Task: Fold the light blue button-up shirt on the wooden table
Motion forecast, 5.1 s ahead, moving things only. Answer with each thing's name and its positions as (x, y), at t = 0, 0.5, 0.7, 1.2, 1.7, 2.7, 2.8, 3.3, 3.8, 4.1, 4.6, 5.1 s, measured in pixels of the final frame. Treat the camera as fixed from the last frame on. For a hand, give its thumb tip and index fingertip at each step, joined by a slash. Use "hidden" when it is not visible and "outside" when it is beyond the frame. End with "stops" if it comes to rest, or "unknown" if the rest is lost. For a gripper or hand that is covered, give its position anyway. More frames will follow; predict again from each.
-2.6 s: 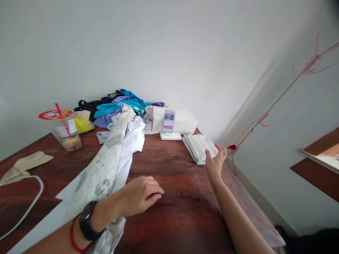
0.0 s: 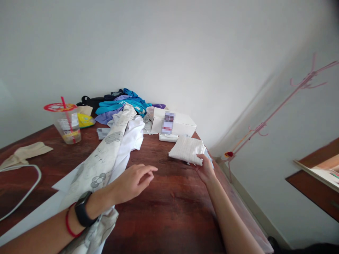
white pinstriped shirt: (187, 150) (156, 186) (154, 179) (157, 187) (156, 195) (163, 185) (163, 204) (159, 203) (160, 201) (162, 202) (159, 204) (158, 205)
left hand: (152, 177)/(158, 170) (153, 163)/(158, 165) unknown
right hand: (197, 155)/(198, 150) (181, 184)/(175, 174) (178, 174)/(173, 167) (174, 167)/(171, 173) (172, 190)/(169, 181) (170, 170)/(168, 169) (170, 169)/(168, 168) (170, 170)/(167, 168) (170, 170)/(168, 169) (170, 169)/(168, 168) (171, 174)/(166, 169) (162, 185)/(159, 170)

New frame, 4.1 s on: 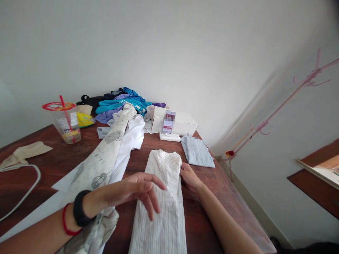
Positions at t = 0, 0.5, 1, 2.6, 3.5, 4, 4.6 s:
left hand: (153, 184)/(164, 194) (159, 178)/(161, 172) (161, 192)/(164, 172) unknown
right hand: (171, 169)/(169, 168) (172, 174)/(167, 169) (163, 186)/(159, 170) (187, 154)/(188, 153) (165, 184)/(172, 184) (166, 182)/(175, 183) (188, 163)/(195, 171)

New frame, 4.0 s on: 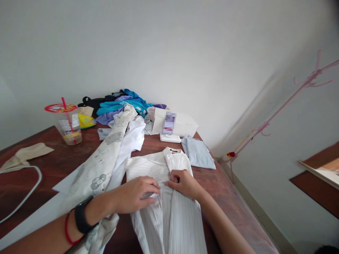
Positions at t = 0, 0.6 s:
left hand: (156, 201)/(163, 196) (155, 210)/(162, 196)
right hand: (167, 183)/(176, 184) (188, 164)/(196, 173)

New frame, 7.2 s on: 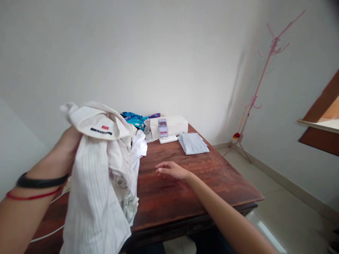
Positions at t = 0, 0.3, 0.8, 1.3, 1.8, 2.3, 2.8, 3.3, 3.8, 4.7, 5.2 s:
white pinstriped shirt: (98, 176) (115, 180) (131, 171) (118, 169) stops
light blue button-up shirt: (193, 143) (193, 143) (193, 143) (193, 143) (193, 143) (193, 143) (193, 143) (193, 143) (193, 143) (191, 143) (185, 152)
left hand: (98, 118)/(101, 122) (133, 127)/(119, 123) (144, 148)/(138, 138) (162, 158)/(161, 153) (165, 162)/(169, 161) (164, 160)/(169, 161) (164, 161)/(168, 159) (164, 162)/(168, 161) stops
right hand: (158, 170)/(155, 169) (161, 165)/(160, 167) (160, 168)/(160, 169) (163, 164)/(163, 167) (163, 164)/(162, 169) (167, 164)/(163, 167) (170, 160)/(168, 160) (170, 158)/(169, 160) (170, 159)/(169, 161) (190, 148)/(191, 150) (178, 151)/(180, 155)

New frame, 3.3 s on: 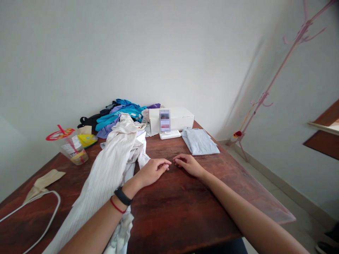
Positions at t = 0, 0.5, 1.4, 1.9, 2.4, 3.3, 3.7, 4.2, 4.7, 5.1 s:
light blue button-up shirt: (200, 142) (200, 142) (198, 141) (192, 152) (192, 153) (177, 174) (176, 191) (175, 193) (177, 198) (177, 198)
left hand: (168, 166)/(173, 164) (168, 167)/(173, 166) (168, 168)/(172, 167) (168, 169)/(172, 166) (168, 169)/(172, 167) (144, 143)/(155, 145) (159, 151)/(166, 154) (173, 180)/(175, 166) (159, 175)/(166, 172) (165, 158)/(169, 162)
right hand: (175, 160)/(172, 161) (175, 161)/(172, 162) (198, 147)/(198, 149) (184, 151)/(186, 156) (200, 141)/(203, 137) (212, 172)/(194, 176) (185, 164)/(179, 171) (182, 162)/(178, 168) stops

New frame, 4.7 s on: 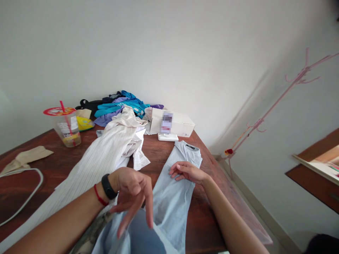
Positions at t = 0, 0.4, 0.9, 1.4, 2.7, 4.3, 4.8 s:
light blue button-up shirt: (167, 201) (167, 201) (167, 201) (167, 201) (168, 199) (164, 195) (166, 195)
left hand: (156, 174)/(160, 172) (163, 159)/(166, 163) (162, 158)/(164, 162) (162, 157)/(165, 162) (163, 159)/(163, 162) (160, 156)/(164, 155) (147, 153)/(149, 146)
right hand: (176, 166)/(172, 171) (176, 166)/(171, 170) (176, 166)/(171, 170) (199, 151)/(197, 148) (187, 159)/(190, 161) (170, 170)/(169, 159) (185, 156)/(185, 161)

